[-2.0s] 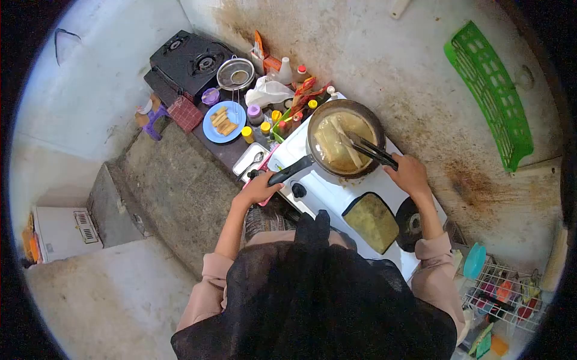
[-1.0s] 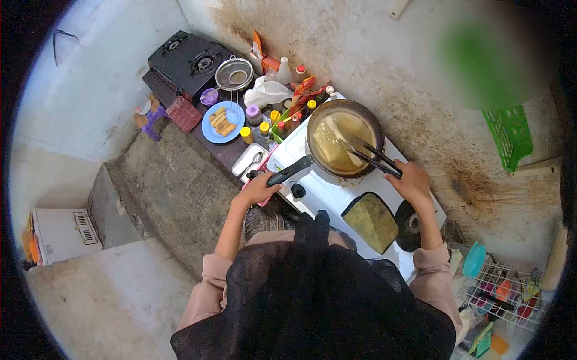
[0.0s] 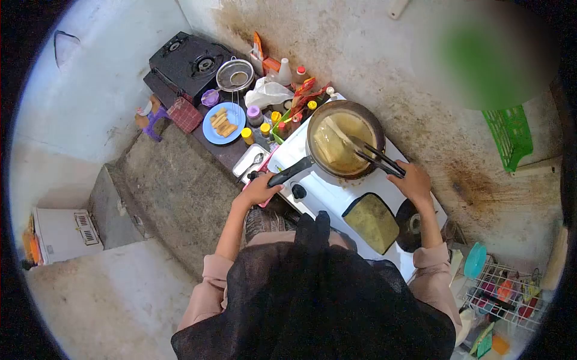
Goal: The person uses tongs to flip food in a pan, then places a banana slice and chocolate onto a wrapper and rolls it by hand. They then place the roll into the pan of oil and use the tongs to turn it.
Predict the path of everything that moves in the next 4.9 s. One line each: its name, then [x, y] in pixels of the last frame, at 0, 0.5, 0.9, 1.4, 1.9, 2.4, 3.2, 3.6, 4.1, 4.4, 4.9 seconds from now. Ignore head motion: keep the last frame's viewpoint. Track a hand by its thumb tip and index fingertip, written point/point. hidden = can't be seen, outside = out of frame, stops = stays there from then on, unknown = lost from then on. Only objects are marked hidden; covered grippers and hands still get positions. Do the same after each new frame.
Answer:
black and metal tongs: [378, 158] [378, 157] [377, 160] [373, 153] [370, 161] [366, 167] [369, 166] [370, 164] [377, 166] [380, 168] [375, 161]
long spring roll: [341, 135] [341, 134] [342, 135] [340, 132] [338, 139] [338, 140] [346, 135] [343, 137] [351, 138] [352, 139] [346, 135]
right hand: [390, 179]/[397, 166] [399, 181]/[397, 162] [400, 187]/[398, 165] [388, 178]/[394, 161] [389, 173]/[389, 179] [375, 192]/[387, 172] [380, 194]/[388, 174] [387, 181]/[385, 184] [390, 189]/[397, 182] [388, 191]/[401, 175] [387, 184]/[395, 168]

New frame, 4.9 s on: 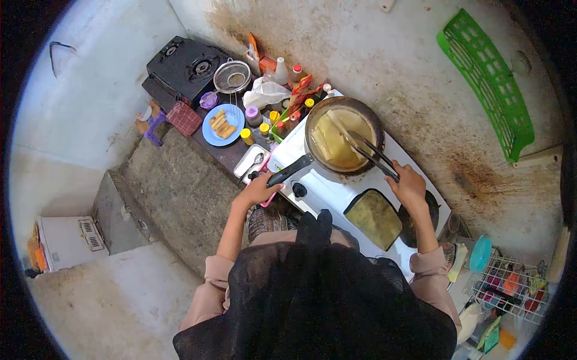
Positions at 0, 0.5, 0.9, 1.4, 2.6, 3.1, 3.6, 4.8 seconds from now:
black and metal tongs: [374, 157] [372, 160] [372, 160] [377, 163] [361, 167] [360, 169] [367, 169] [360, 169]
right hand: [387, 179]/[395, 163] [384, 181]/[392, 167] [383, 182]/[391, 167] [386, 186]/[396, 169] [369, 194]/[379, 176] [369, 193]/[378, 179] [384, 184]/[380, 189] [369, 197]/[380, 176]

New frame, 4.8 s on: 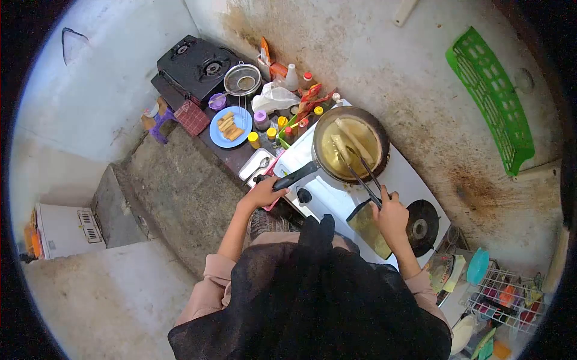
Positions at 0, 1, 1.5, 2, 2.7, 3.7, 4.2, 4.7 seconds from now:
black and metal tongs: [366, 177] [377, 178] [375, 176] [370, 172] [368, 176] [381, 163] [378, 168] [384, 159]
right hand: [373, 206]/[385, 186] [390, 196]/[396, 192] [389, 193]/[391, 197] [384, 189]/[389, 187] [379, 200]/[388, 186] [390, 184]/[400, 168] [388, 190]/[397, 175] [395, 178]/[401, 171]

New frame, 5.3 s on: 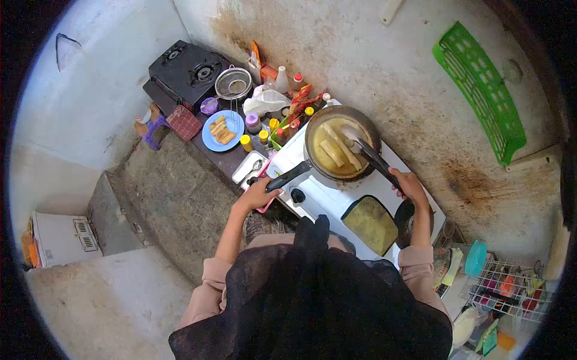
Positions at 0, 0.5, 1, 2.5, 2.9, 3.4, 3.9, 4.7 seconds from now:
black and metal tongs: [375, 158] [372, 156] [368, 153] [376, 172] [385, 166] [383, 167] [378, 160] [385, 164]
long spring roll: [343, 146] [343, 146] [343, 146] [335, 140] [339, 135] [339, 135] [338, 134] [341, 138]
right hand: [391, 169]/[395, 186] [385, 163]/[389, 182] [381, 161]/[383, 176] [394, 181]/[393, 196] [399, 170]/[397, 188] [398, 167]/[393, 185] [393, 167]/[394, 186] [399, 187]/[406, 165]

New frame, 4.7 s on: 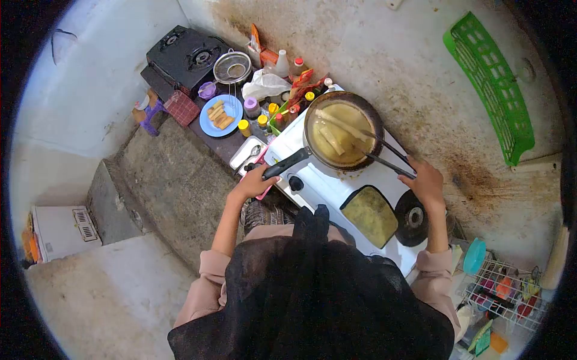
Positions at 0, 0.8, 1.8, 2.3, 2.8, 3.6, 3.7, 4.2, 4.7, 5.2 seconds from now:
black and metal tongs: [388, 155] [372, 153] [372, 148] [375, 151] [374, 160] [361, 160] [363, 161] [364, 162] [371, 164] [372, 165]
right hand: [401, 179]/[409, 157] [392, 168]/[392, 168] [381, 168]/[392, 158] [384, 168]/[395, 157] [384, 181]/[394, 164] [372, 183]/[382, 172] [374, 183]/[383, 175] [375, 189]/[385, 187] [379, 187]/[392, 189] [378, 187]/[392, 186]

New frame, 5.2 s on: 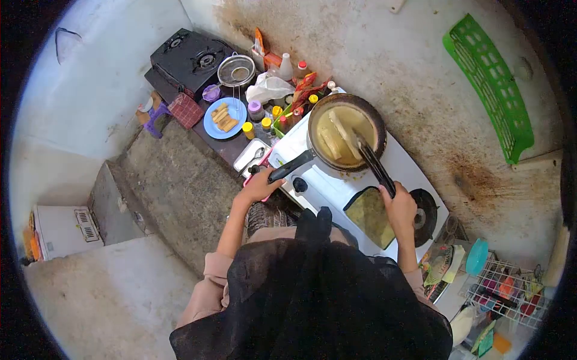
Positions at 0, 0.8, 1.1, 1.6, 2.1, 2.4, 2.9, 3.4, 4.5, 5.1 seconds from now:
black and metal tongs: [375, 166] [358, 164] [366, 167] [367, 164] [363, 163] [366, 164] [364, 167] [363, 171] [358, 175] [373, 181]
short spring roll: [334, 142] [329, 135] [332, 135] [334, 138] [332, 138] [335, 140] [336, 140] [333, 137] [342, 138] [349, 139]
right hand: [381, 187]/[395, 187] [376, 181]/[377, 192] [385, 177]/[378, 192] [376, 182]/[390, 179] [375, 185]/[391, 176] [375, 190]/[393, 178] [376, 197]/[385, 178] [380, 185]/[378, 194] [365, 199]/[377, 199] [389, 191]/[384, 210]

